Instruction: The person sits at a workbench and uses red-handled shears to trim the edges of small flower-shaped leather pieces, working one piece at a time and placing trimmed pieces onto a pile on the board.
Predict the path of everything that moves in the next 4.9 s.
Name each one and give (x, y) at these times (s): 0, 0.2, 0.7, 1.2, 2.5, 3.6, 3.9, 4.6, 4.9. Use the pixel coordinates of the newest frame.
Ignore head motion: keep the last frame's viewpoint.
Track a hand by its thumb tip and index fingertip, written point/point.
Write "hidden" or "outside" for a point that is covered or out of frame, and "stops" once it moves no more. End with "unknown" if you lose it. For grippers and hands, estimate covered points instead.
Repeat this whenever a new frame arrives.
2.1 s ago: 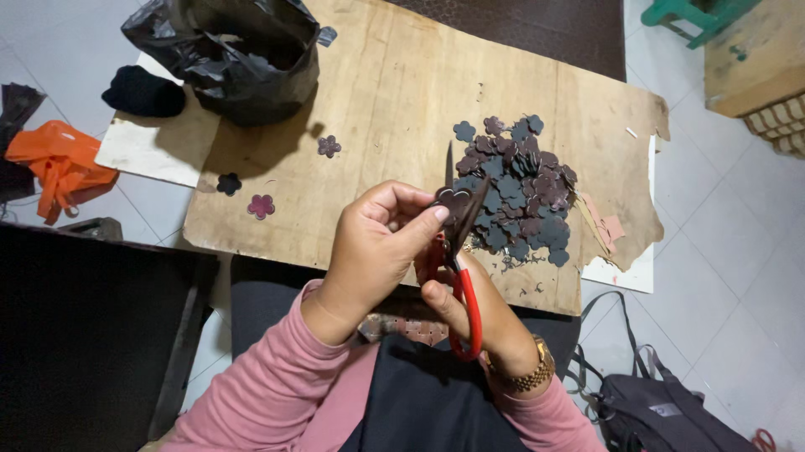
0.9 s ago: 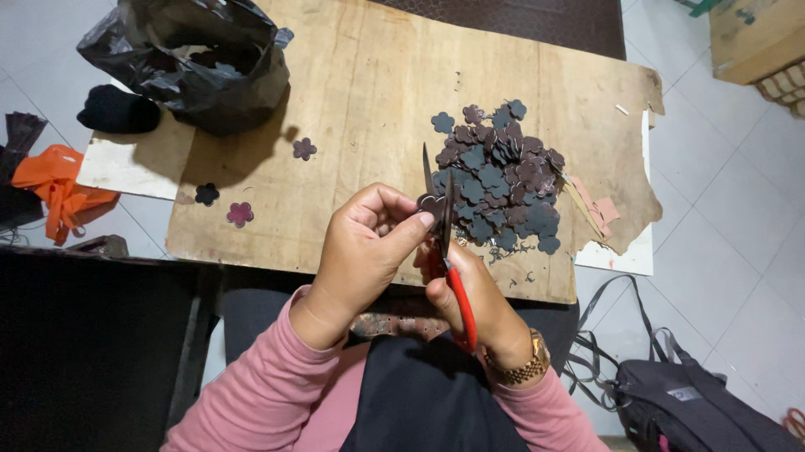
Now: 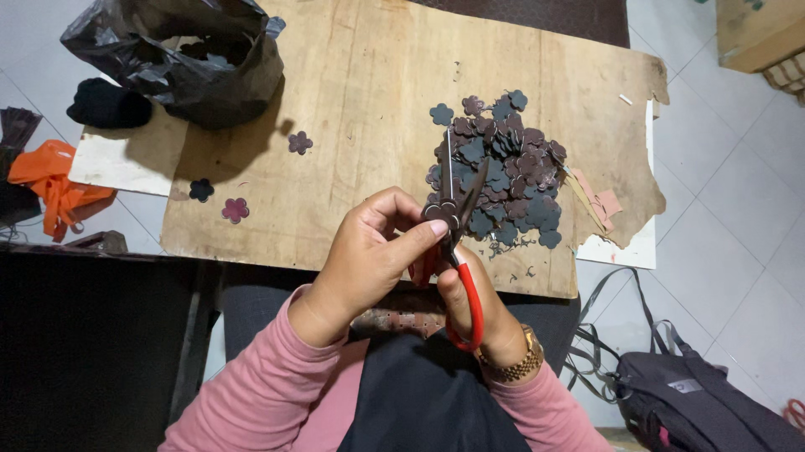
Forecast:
red-handled shears: (452, 246) (453, 244) (450, 240) (448, 250) (488, 231) (441, 249) stops
dark brown leather flower piece: (441, 216) (443, 216) (440, 213) (434, 218) (432, 224) (421, 214) stops
left hand: (438, 227)/(425, 231) (439, 226)/(429, 231) (437, 223)/(437, 208) (435, 225)/(429, 227) (431, 231)/(426, 230) (423, 216)/(414, 211) stops
right hand: (454, 282)/(421, 270) (455, 277)/(424, 271) (445, 272)/(420, 264) (449, 295)/(414, 267) (443, 232)/(440, 230) (424, 282)/(409, 248) (427, 283)/(412, 253) (434, 278)/(415, 260) (442, 279)/(419, 271)

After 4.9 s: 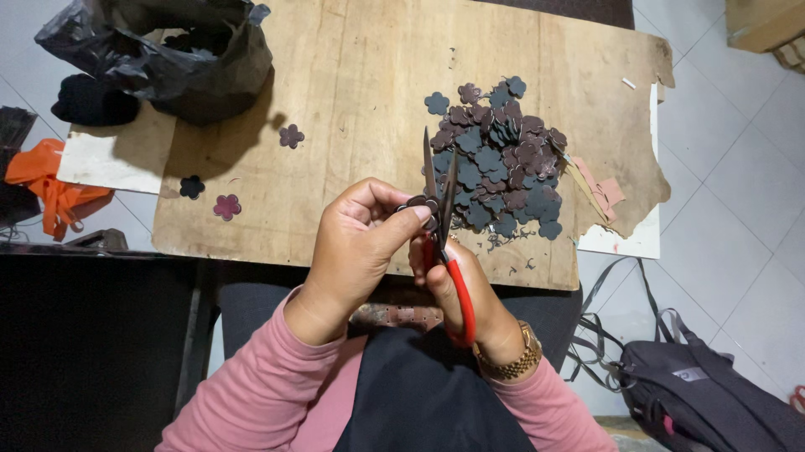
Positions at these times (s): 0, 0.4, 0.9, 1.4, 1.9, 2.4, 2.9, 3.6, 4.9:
dark brown leather flower piece: (421, 210) (413, 205) (405, 199) (402, 193) (399, 188) (404, 193) (411, 205) (411, 202) (413, 197)
left hand: (422, 212)/(415, 206) (414, 208)/(412, 198) (409, 208)/(400, 176) (404, 202)/(390, 167) (402, 197)/(382, 157) (405, 205)/(378, 157) (412, 212)/(388, 165) (406, 213)/(382, 161) (409, 214)/(407, 211)
right hand: (438, 275)/(416, 266) (440, 278)/(409, 259) (437, 279)/(415, 271) (432, 276)/(420, 279) (429, 279)/(421, 282) (436, 295)/(408, 266) (438, 293)/(411, 267) stops

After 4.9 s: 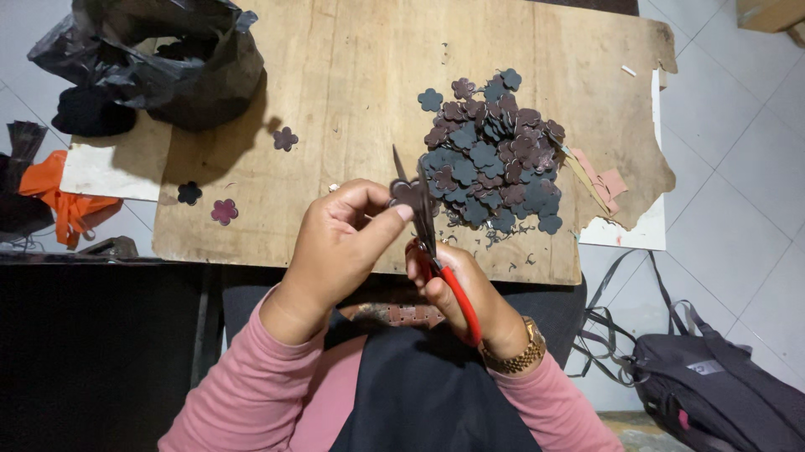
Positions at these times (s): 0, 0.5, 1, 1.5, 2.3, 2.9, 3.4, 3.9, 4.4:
red-handled shears: (431, 250) (492, 223) (485, 226) (474, 223) (434, 247) (437, 246) (433, 247) (429, 249) (427, 249)
dark brown leather flower piece: (407, 196) (431, 216) (419, 209) (410, 206) (420, 220) (423, 219) (416, 215) (404, 213) (391, 209)
left hand: (404, 213)/(402, 210) (422, 230)/(424, 235) (411, 208)/(415, 211) (402, 205)/(396, 191) (414, 215)/(402, 215) (417, 216)/(404, 213) (411, 210)/(397, 207) (404, 210)/(391, 202) (398, 207)/(384, 179)
right hand: (435, 290)/(411, 272) (440, 238)/(430, 218) (439, 235)/(434, 233) (432, 247)/(435, 234) (423, 284)/(404, 255) (426, 272)/(405, 263) (428, 276)/(410, 271) (424, 278)/(413, 275) (422, 277)/(415, 279)

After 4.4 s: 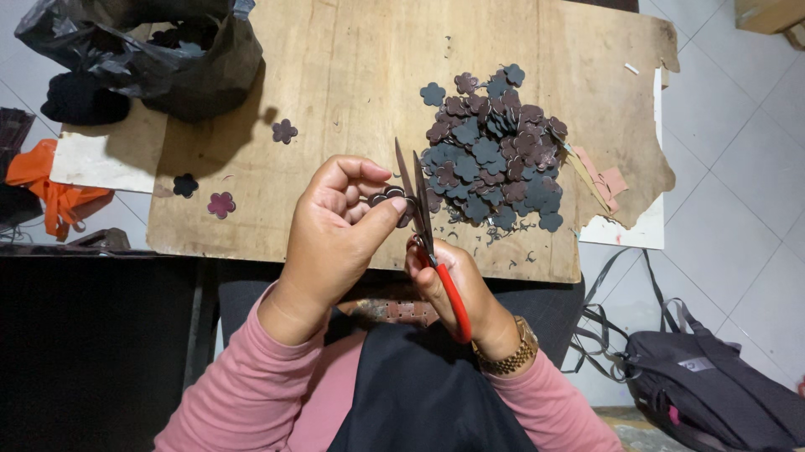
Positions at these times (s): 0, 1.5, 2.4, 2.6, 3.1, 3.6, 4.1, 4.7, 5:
red-handled shears: (428, 246) (424, 245) (427, 244) (428, 244) (431, 249) (433, 249) (457, 232) (471, 207) (453, 190)
dark brown leather flower piece: (392, 205) (389, 184) (397, 183) (397, 184) (411, 200) (412, 203) (414, 200) (392, 186) (378, 184)
left hand: (399, 203)/(386, 174) (391, 195)/(373, 159) (377, 184)/(368, 148) (388, 194)/(367, 147) (404, 210)/(382, 161) (408, 212)/(386, 165) (401, 206)/(391, 170) (392, 196)/(388, 175) (379, 182)/(388, 170)
right hand: (423, 274)/(415, 276) (416, 271)/(413, 277) (424, 272)/(419, 283) (426, 274)/(418, 283) (429, 288)/(405, 262) (432, 285)/(410, 268) (439, 249)/(419, 236) (425, 213)/(422, 222) (422, 200)/(417, 204)

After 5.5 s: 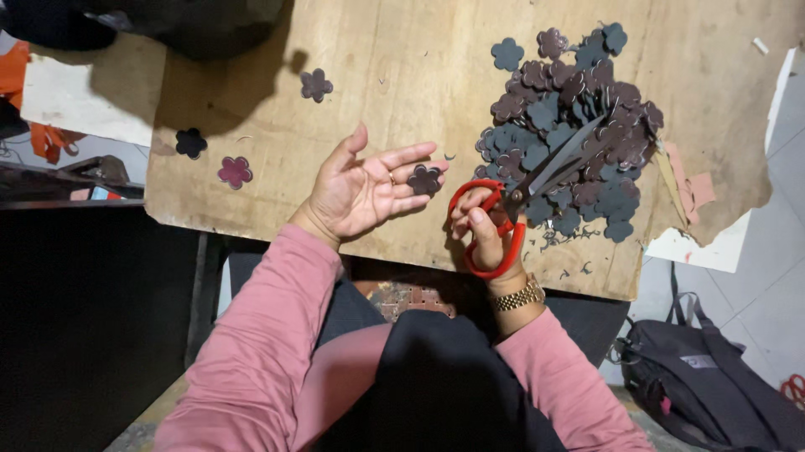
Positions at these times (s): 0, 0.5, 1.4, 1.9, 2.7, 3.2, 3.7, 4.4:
red-handled shears: (516, 197) (507, 184) (496, 185) (481, 192) (458, 159) (449, 145) (445, 163) (540, 162)
dark brown leather flower piece: (425, 181) (408, 173) (408, 156) (399, 153) (372, 139) (363, 130) (369, 140) (450, 159)
left hand: (364, 113)/(442, 142) (406, 167)/(430, 133) (407, 151)/(431, 128) (403, 145)/(424, 118) (380, 125)/(404, 101) (370, 120)/(393, 97) (376, 125)/(402, 112) (441, 164)/(446, 147)
right hand: (473, 207)/(466, 202) (464, 194)/(457, 199) (456, 192)/(452, 201) (438, 192)/(440, 199) (410, 163)/(412, 176) (402, 158)/(407, 167) (403, 168)/(406, 179) (479, 168)/(461, 168)

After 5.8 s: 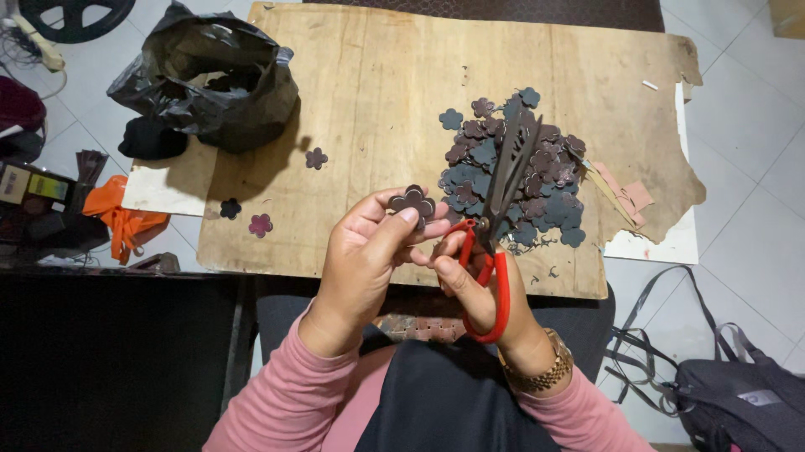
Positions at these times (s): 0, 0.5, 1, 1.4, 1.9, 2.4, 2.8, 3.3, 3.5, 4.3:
red-handled shears: (487, 230) (458, 243) (443, 258) (449, 256) (438, 260) stops
dark brown leather flower piece: (413, 205) (408, 204) (413, 217) (423, 228) (423, 232) (431, 232) stops
left hand: (405, 212)/(420, 197) (408, 211)/(413, 195) (411, 217)/(412, 214) (418, 228)/(419, 216) (416, 221)/(412, 216) (425, 223)/(415, 221) (429, 230)/(423, 223) (427, 231)/(418, 225) (426, 232)/(420, 225) (432, 234)/(419, 233)
right hand: (439, 261)/(441, 262) (423, 284)/(428, 270) (415, 303)/(410, 270) (421, 298)/(414, 265) (417, 312)/(408, 271) (432, 307)/(411, 257) (435, 307)/(417, 270) (434, 311)/(415, 270) (436, 315)/(416, 270) (435, 303)/(414, 271)

